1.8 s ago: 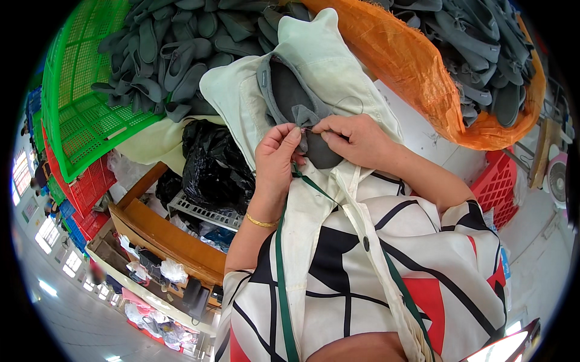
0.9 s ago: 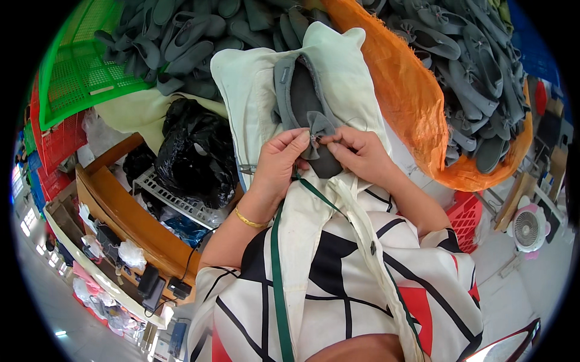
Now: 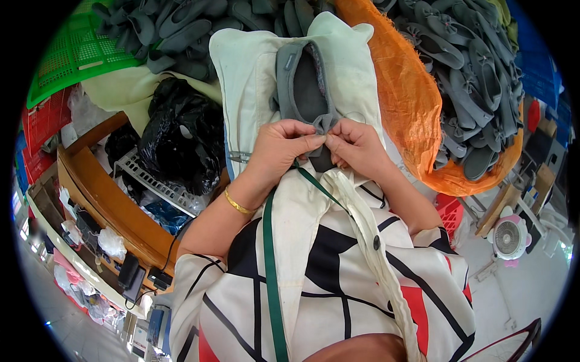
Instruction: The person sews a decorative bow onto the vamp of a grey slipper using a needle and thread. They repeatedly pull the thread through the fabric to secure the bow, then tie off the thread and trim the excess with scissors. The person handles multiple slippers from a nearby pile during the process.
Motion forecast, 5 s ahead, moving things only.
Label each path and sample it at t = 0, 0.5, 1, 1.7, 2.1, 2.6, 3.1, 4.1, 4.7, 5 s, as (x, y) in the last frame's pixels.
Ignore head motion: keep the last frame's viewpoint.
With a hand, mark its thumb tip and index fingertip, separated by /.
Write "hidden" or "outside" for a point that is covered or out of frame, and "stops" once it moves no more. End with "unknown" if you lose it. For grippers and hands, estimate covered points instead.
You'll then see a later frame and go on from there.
grey slipper with bow: (305, 101) (304, 100) (307, 103) (308, 103) (307, 106) (296, 113) (296, 113) (291, 108) (297, 93) (292, 114)
sewing needle with thread: (324, 137) (330, 132) (337, 126) hidden hidden (314, 109) (306, 147) (288, 147) hidden hidden
left hand: (319, 138)/(317, 135) (322, 140)/(322, 136) (324, 141)/(322, 133) (320, 153)/(320, 142) (314, 152)/(314, 141) (293, 158)/(300, 149) (289, 163)/(302, 156) (292, 171)/(302, 157) (290, 167)/(300, 156) (294, 160)/(297, 149)
right hand: (326, 139)/(326, 142) (324, 132)/(324, 118) (338, 131)/(342, 117) (374, 95)/(372, 113) (445, 83)/(439, 78) (320, 117)/(316, 121) (321, 150)/(315, 145) (297, 143)/(299, 135) (280, 125)/(285, 127) (308, 89)/(305, 102)

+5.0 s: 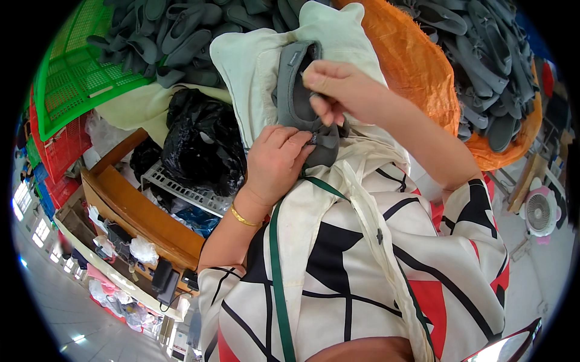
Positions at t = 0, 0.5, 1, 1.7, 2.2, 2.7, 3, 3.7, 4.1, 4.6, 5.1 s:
grey slipper with bow: (299, 102) (306, 103) (304, 103) (303, 102) (301, 101) (300, 95) (299, 91) (300, 81) (309, 60) (300, 80) (307, 67)
sewing needle with thread: hidden hidden (321, 134) (314, 133) (319, 131) (306, 137) (301, 137) hidden hidden hidden hidden
right hand: (307, 75)/(308, 88) (330, 97)/(327, 99) (336, 138)/(331, 134) (324, 141)/(329, 131) (328, 125)/(331, 122) (311, 134)/(317, 133) (310, 134)/(317, 129) (290, 125)/(298, 120) (275, 105)/(285, 100) (300, 126)/(315, 120) (262, 114)/(274, 113)

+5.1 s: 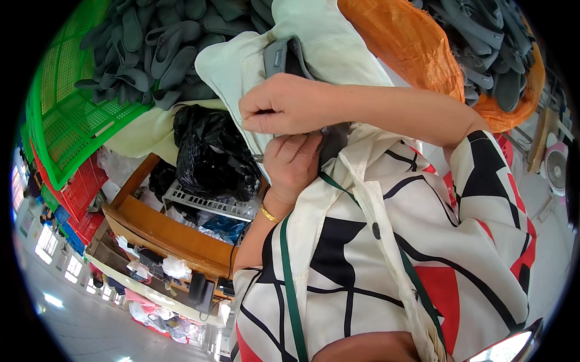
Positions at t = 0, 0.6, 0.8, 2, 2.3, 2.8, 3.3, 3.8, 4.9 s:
grey slipper with bow: (290, 65) (301, 100) (301, 100) (298, 101) (296, 103) (286, 72) (300, 105) (284, 106) (261, 110)
sewing needle with thread: hidden (311, 16) (324, 23) (330, 106) (300, 102) (273, 98) (285, 41) (290, 140) (279, 58)
left hand: (312, 144)/(317, 135) (311, 144)/(310, 134) (311, 143)/(310, 133) (313, 141)/(312, 133) (311, 141)/(310, 132) (313, 141)/(310, 134) (314, 146)/(289, 140) (274, 140)/(275, 137) (219, 104)/(214, 108)
right hand: (254, 125)/(267, 120) outside outside (338, 112)/(329, 103) (333, 107)/(327, 105) (260, 92)/(278, 113) (272, 36)/(278, 60) (290, 134)/(296, 122) (282, 54)/(279, 47)

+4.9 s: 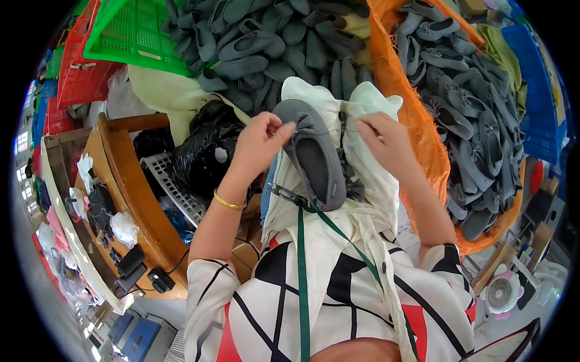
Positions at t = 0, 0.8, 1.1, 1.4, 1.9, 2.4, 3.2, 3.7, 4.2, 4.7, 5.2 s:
grey slipper with bow: (313, 154) (310, 141) (311, 141) (313, 142) (314, 140) (315, 137) (314, 147) (312, 148) (309, 146) (316, 148) (315, 149)
sewing needle with thread: (353, 129) (311, 134) (316, 131) (320, 128) (327, 123) (323, 127) (316, 133) (309, 132) (308, 128) (307, 124) (305, 118)
left hand: (289, 127)/(279, 126) (305, 142)/(298, 135) (303, 139)/(296, 132) (301, 129)/(298, 132) (301, 123)/(295, 130) (300, 123)/(294, 118) (298, 121)/(294, 125) (298, 122)/(295, 126) (299, 120)/(299, 125) (299, 118)/(300, 121) (298, 117)/(302, 120)
right hand: (358, 128)/(357, 122) (316, 140)/(314, 128) (315, 143)/(324, 140) (341, 125)/(351, 128) (360, 99)/(358, 117) (347, 134)/(346, 137) (323, 141)/(323, 138) (322, 139)/(319, 132) (314, 136)/(315, 131) (322, 133)/(320, 128) (316, 123)/(319, 118)

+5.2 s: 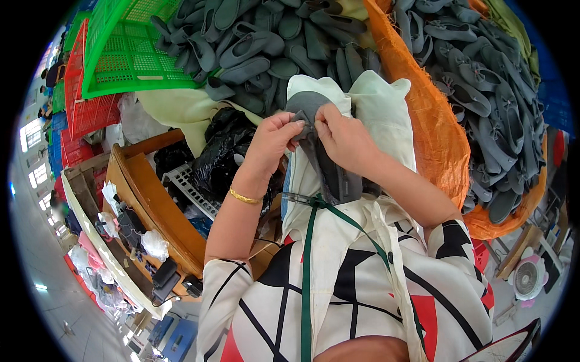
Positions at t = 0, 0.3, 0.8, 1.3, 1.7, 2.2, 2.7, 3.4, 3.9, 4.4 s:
grey slipper with bow: (323, 152) (327, 151) (325, 150) (330, 150) (332, 151) (326, 162) (352, 172) (355, 173) (351, 169) (352, 165)
sewing needle with thread: (307, 123) (305, 120) (313, 109) (322, 97) (328, 88) (333, 142) (348, 142) (362, 142) hidden hidden
left hand: (301, 121)/(306, 123) (306, 123)/(307, 126) (308, 124)/(304, 130) (308, 128)/(305, 118) (316, 137)/(305, 117) (318, 131)/(324, 115) (355, 138)/(350, 132) (358, 150)/(353, 149) (349, 138)/(349, 139) (355, 136)/(337, 142)
right hand: (319, 125)/(322, 120) (316, 121)/(321, 119) (344, 84)/(342, 95) (363, 105)/(356, 92) (331, 82)/(329, 84) (345, 131)/(342, 151) (390, 155)/(391, 153) (377, 145)/(377, 141) (382, 127)/(379, 130) (425, 120)/(422, 124)

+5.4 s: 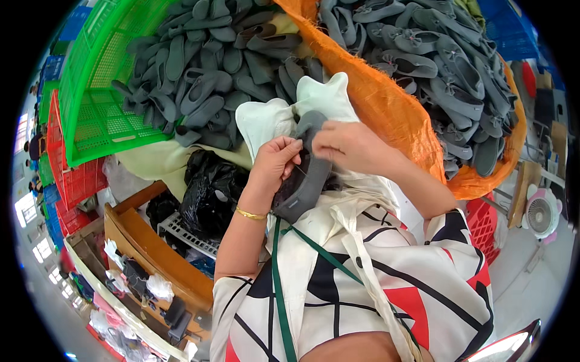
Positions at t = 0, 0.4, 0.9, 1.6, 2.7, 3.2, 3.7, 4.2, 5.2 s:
grey slipper with bow: (304, 169) (305, 169) (308, 165) (308, 169) (307, 158) (306, 168) (305, 166) (304, 166) (312, 154)
sewing needle with thread: (310, 148) (298, 137) (346, 99) (341, 88) hidden hidden hidden hidden (346, 107)
thread snips on green ribbon: hidden hidden hidden hidden hidden (332, 145) (313, 136) (311, 135) (329, 175)
left hand: (299, 143)/(299, 149) (292, 138)/(294, 140) (301, 148)/(302, 150) (310, 136)/(306, 135) (304, 127)/(299, 128) (305, 130)/(306, 132) (302, 131)/(304, 131) (302, 130)/(304, 131) (312, 166)/(309, 168)
right hand: (322, 160)/(322, 156) (312, 138)/(311, 134) (352, 85)/(350, 89) (346, 84)/(343, 89) (289, 230)/(288, 218) (326, 150)/(330, 142) (317, 143)/(332, 136) (314, 142)/(329, 137) (360, 88)/(357, 92)

